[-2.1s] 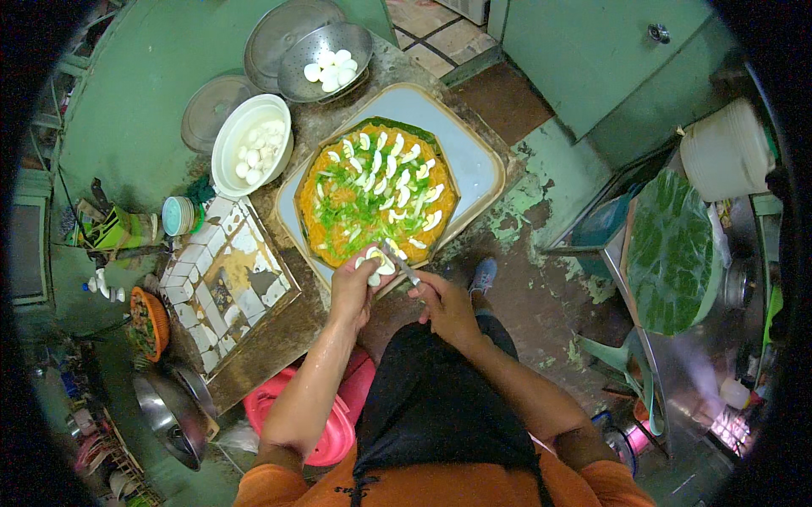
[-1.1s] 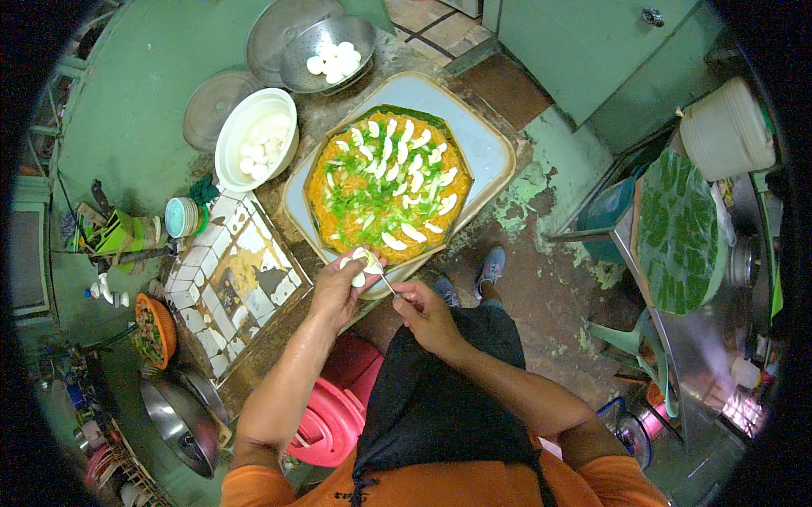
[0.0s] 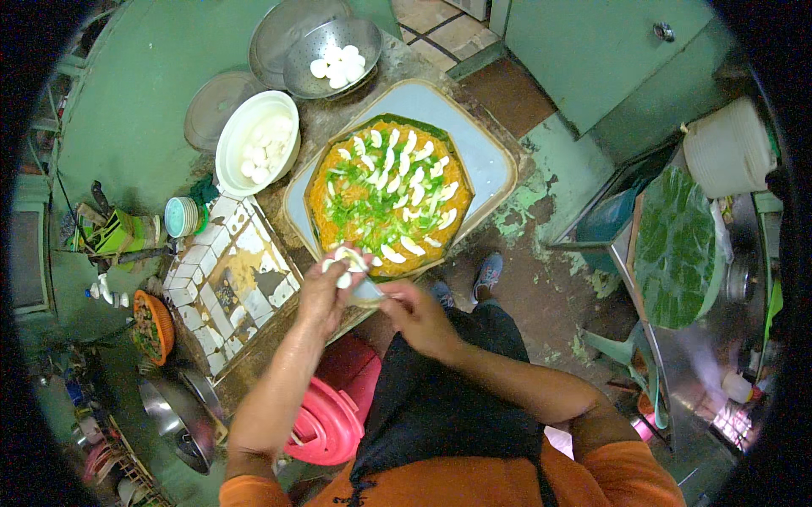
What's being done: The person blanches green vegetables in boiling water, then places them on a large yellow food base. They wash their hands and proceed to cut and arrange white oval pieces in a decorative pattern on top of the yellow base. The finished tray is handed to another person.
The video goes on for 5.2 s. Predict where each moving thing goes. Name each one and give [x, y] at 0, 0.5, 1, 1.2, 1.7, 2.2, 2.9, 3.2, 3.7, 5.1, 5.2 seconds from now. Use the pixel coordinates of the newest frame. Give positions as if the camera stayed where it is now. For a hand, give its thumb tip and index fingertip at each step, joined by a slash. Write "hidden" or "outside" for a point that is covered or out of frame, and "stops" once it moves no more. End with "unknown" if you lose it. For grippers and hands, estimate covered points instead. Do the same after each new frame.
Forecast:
small metal knife: [378, 294] [430, 244] [408, 254] [404, 255] [385, 258] [368, 263] [391, 240] [383, 263] [421, 234] [360, 115] [348, 108]
peeled boiled egg: [348, 264] [396, 243] [373, 247] [369, 244] [358, 244] [342, 246] [364, 237] [352, 246] [308, 249] [394, 323] [408, 329]
left hand: [350, 258]/[354, 246] [394, 237]/[395, 226] [374, 243]/[376, 233] [373, 237]/[375, 228] [360, 237]/[363, 229] [344, 238]/[349, 232] [366, 224]/[372, 219] [354, 231]/[363, 227] [322, 242]/[320, 233] [386, 300]/[388, 285] [397, 312]/[396, 294]
right hand: [386, 303]/[381, 289] [441, 256]/[435, 251] [419, 268]/[416, 258] [413, 276]/[408, 267] [391, 278]/[387, 268] [370, 277]/[369, 268] [405, 258]/[400, 251] [388, 272]/[384, 261] [433, 243]/[424, 236] [369, 121]/[376, 117] [356, 119]/[362, 113]

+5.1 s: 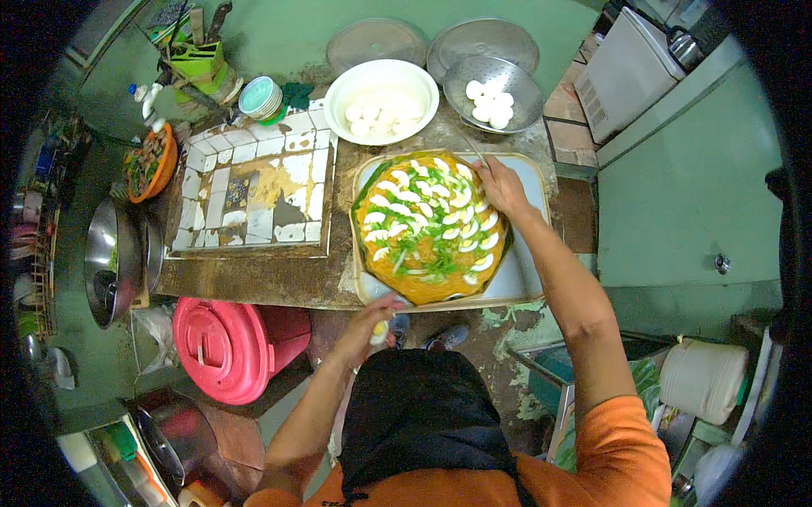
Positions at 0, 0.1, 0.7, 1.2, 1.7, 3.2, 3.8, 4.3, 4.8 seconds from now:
small metal knife: [478, 155] [477, 144] [418, 290] [388, 314] [389, 295] [438, 305] [461, 303] [465, 295] [458, 301]
peeled boiled egg: [379, 332] [387, 344] [377, 277] [373, 277] [376, 265] [421, 281] [441, 282] [444, 272] [436, 268]
left hand: [389, 310]/[395, 299] [390, 326]/[396, 310] [374, 279]/[381, 263] [372, 279]/[381, 267] [376, 266]/[386, 255] [418, 284]/[426, 276] [434, 283]/[441, 279] [436, 271]/[441, 263] [431, 266]/[437, 258]
right hand: [483, 166]/[486, 166] [478, 158]/[482, 155] [423, 316]/[426, 300] [390, 331]/[394, 315] [389, 315]/[388, 304] [443, 329]/[446, 314] [470, 325]/[468, 312] [474, 314]/[473, 301] [466, 313]/[463, 300]

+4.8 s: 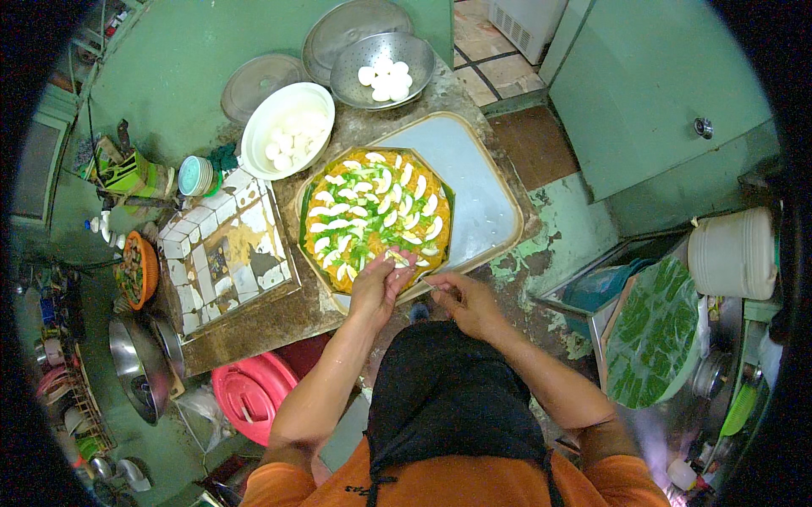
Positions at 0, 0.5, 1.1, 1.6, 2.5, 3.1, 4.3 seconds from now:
small metal knife: [425, 283] [403, 278] [401, 279] [464, 242] [499, 237] [404, 217] [357, 283]
peeled boiled egg: [397, 259] [381, 261] hidden hidden hidden hidden hidden
peeled boiled egg: hidden hidden hidden hidden [383, 83] [372, 195] [342, 258]
left hand: [389, 259]/[395, 248] [377, 261]/[382, 252] [362, 267]/[363, 258] [358, 231]/[344, 225] [395, 99]/[395, 84] [380, 201]/[370, 173] [335, 256]/[346, 242]
right hand: [436, 292]/[431, 280] [417, 298]/[413, 287] [421, 292]/[411, 285] [478, 257]/[468, 251] [500, 259]/[493, 255] [416, 246]/[419, 240] [362, 302]/[365, 282]

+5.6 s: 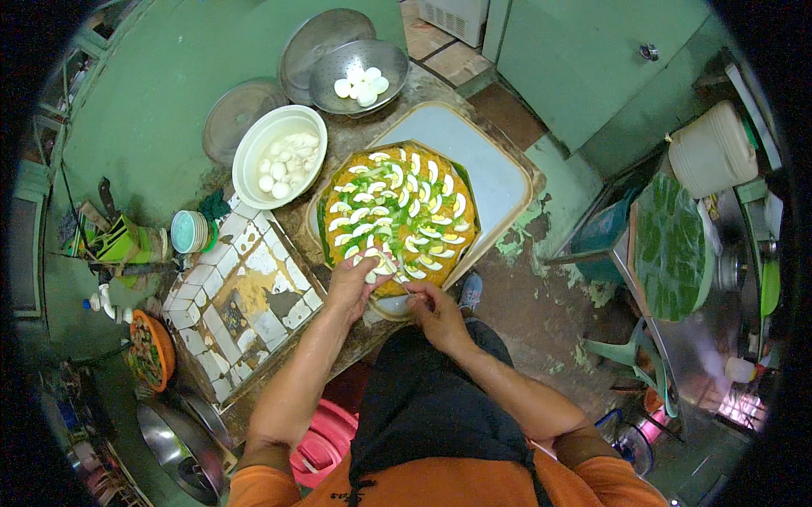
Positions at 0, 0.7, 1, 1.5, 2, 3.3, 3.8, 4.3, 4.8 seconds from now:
small metal knife: [406, 288] [405, 276] [405, 278] [395, 248] [400, 220] [357, 127] [395, 55] [376, 34] [367, 20]
peeled boiled egg: [378, 264] [360, 249] [361, 247] [364, 235] [364, 191] [321, 100] [261, 68] outside outside
left hand: [373, 258]/[378, 249] [363, 252]/[366, 241] [361, 251]/[363, 236] [363, 237]/[364, 227] [363, 200]/[367, 193] [327, 115]/[329, 115] [272, 90]/[276, 88] [320, 13]/[322, 9] [261, 11]/[260, 15]
right hand: [410, 301]/[407, 288] [419, 294]/[415, 284] [419, 292]/[416, 279] [411, 261]/[407, 252] [412, 222]/[407, 213] [365, 113]/[363, 118] [416, 78]/[417, 77] [393, 40]/[388, 36] [382, 19]/[376, 14]

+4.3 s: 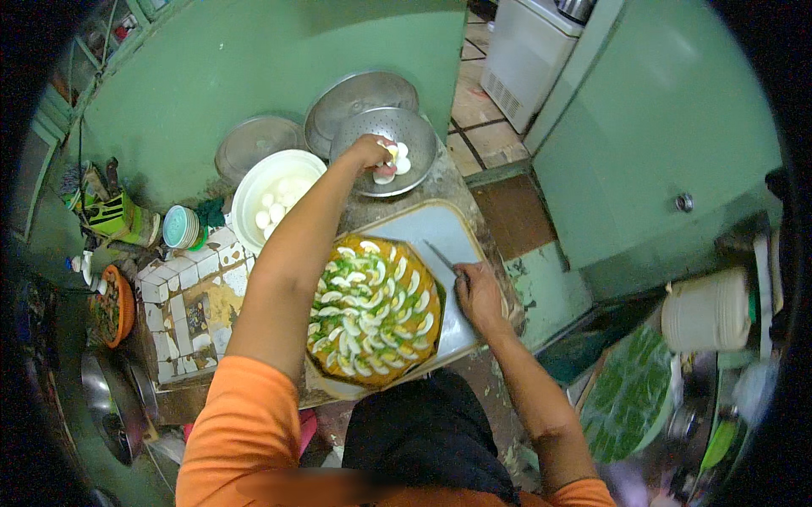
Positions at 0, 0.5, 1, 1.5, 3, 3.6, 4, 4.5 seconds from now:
octagonal tray of yellow noodles: [370, 311] [370, 311] [372, 251] [366, 226] [413, 89] [407, 48] [395, 35] hidden
small metal knife: [449, 264] [447, 226] [291, 212] stops
peeled boiled egg: [390, 153] [381, 106] stops
left hand: [391, 161]/[397, 149] [307, 145]/[308, 137] [281, 246]/[294, 258] [295, 213]/[305, 224] [372, 83]/[393, 76] [370, 48]/[387, 38] [361, 37]/[384, 23] [341, 358]/[355, 347]
right hand: [465, 280]/[462, 269] [466, 240]/[462, 222] [451, 216]/[442, 225] [423, 183]/[421, 196] [478, 86]/[483, 78] [471, 53]/[473, 45] [468, 29]/[461, 34] [441, 250]/[436, 243]

